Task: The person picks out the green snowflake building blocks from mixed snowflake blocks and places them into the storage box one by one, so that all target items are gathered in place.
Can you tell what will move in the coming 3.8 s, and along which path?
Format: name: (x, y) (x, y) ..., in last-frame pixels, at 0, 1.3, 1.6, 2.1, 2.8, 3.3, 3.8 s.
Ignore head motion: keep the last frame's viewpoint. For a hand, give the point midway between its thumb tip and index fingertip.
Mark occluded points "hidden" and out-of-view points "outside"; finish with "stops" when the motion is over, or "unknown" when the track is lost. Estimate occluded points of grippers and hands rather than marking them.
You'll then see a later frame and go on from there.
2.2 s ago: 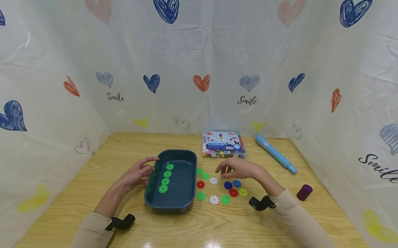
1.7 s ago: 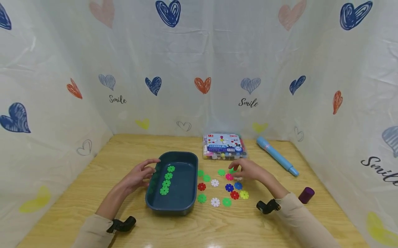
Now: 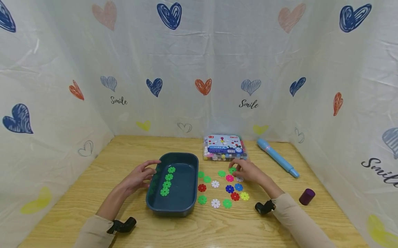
green snowflake block: (233, 170) (208, 166) (198, 166) (187, 175) (172, 187) (166, 195) (162, 198)
right hand: (230, 172) (204, 164) (195, 165) (182, 173) (167, 185) (161, 194) (158, 197)

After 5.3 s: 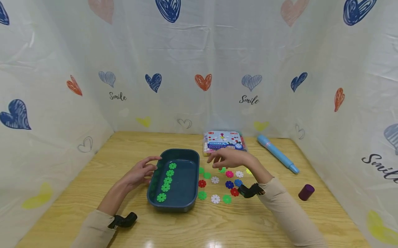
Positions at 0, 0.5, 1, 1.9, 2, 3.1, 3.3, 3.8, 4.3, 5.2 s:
green snowflake block: (223, 170) (223, 170) (222, 169) (220, 169) (220, 169) (207, 160) (202, 159) (189, 157) (185, 163) (181, 166)
right hand: (209, 167) (223, 169) (220, 169) (218, 171) (218, 171) (204, 157) (199, 155) (186, 155) (181, 161) (177, 163)

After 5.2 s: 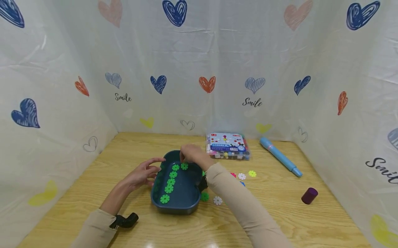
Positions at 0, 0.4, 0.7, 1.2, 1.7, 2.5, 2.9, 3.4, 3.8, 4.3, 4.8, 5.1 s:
green snowflake block: (210, 177) (210, 177) (210, 177) (210, 177) (209, 176) (211, 172) (212, 161) (200, 157) (190, 159) (186, 165) (181, 170) (183, 172)
right hand: (181, 164) (183, 160) (191, 154) (208, 170) (207, 179) (209, 172) (208, 161) (196, 158) (186, 158) (182, 165) (180, 171) (181, 172)

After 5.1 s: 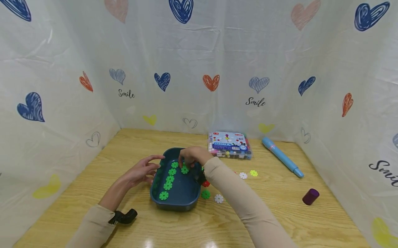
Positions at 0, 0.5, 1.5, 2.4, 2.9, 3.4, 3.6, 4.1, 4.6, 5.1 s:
green snowflake block: (231, 200) (231, 200) (231, 200) (231, 200) (230, 199) (231, 199) (231, 199) (230, 197) (227, 192) (213, 180)
right hand: (183, 170) (182, 167) (223, 186) (228, 203) (229, 202) (229, 202) (229, 202) (227, 196) (226, 191) (210, 179)

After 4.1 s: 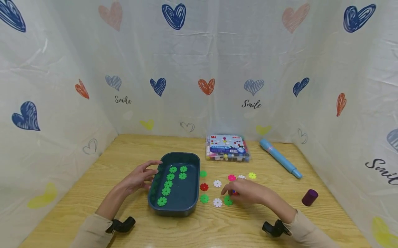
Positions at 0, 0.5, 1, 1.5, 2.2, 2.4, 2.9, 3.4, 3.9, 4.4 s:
green snowflake block: (228, 200) (225, 195) (211, 183) (198, 178) (186, 177) (184, 178) (183, 181) (182, 184) stops
right hand: (225, 199) (224, 194) (208, 183) (193, 176) (181, 176) (178, 177) (178, 179) (178, 179) (187, 168) (204, 170)

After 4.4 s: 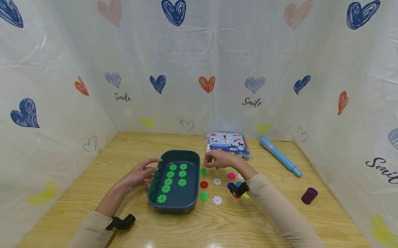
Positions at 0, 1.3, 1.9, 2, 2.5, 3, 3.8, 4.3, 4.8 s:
green snowflake block: (203, 172) (213, 171) (217, 171) (217, 170) (208, 160) (191, 160) (181, 181) (179, 189) (178, 191)
right hand: (204, 168) (211, 172) (215, 170) (214, 169) (204, 160) (187, 160) (179, 181) (175, 187) (182, 178)

